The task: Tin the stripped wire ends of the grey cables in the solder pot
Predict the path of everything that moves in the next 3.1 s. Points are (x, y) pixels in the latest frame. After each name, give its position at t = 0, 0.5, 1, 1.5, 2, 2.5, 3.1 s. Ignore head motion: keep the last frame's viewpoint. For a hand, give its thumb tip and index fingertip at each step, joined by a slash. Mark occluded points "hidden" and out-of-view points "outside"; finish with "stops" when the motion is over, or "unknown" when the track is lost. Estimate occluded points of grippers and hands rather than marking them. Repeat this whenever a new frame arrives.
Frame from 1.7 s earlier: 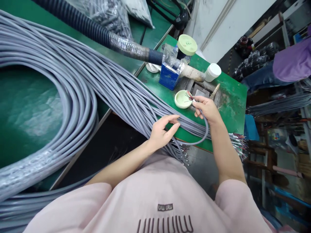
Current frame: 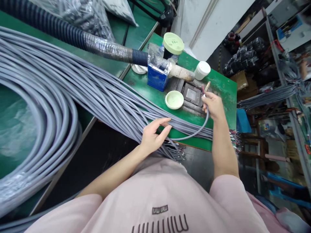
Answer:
grey cable with stripped wire ends: (207, 118) (204, 164) hidden hidden hidden hidden hidden
bunch of three grey cables: hidden hidden (209, 139) (209, 143) (221, 138) (222, 144) (209, 142)
left hand: (169, 128)/(170, 119) (192, 139)/(194, 134) (194, 137)/(194, 135) (195, 142)/(194, 139) (205, 142)/(208, 139) (211, 148)/(212, 138) (220, 134)/(215, 126)
right hand: (202, 98)/(201, 94) (214, 168)/(214, 178) (196, 156)/(191, 154) (199, 151)/(194, 145) (227, 149)/(220, 139) (217, 142)/(210, 144) (201, 142)/(194, 151)

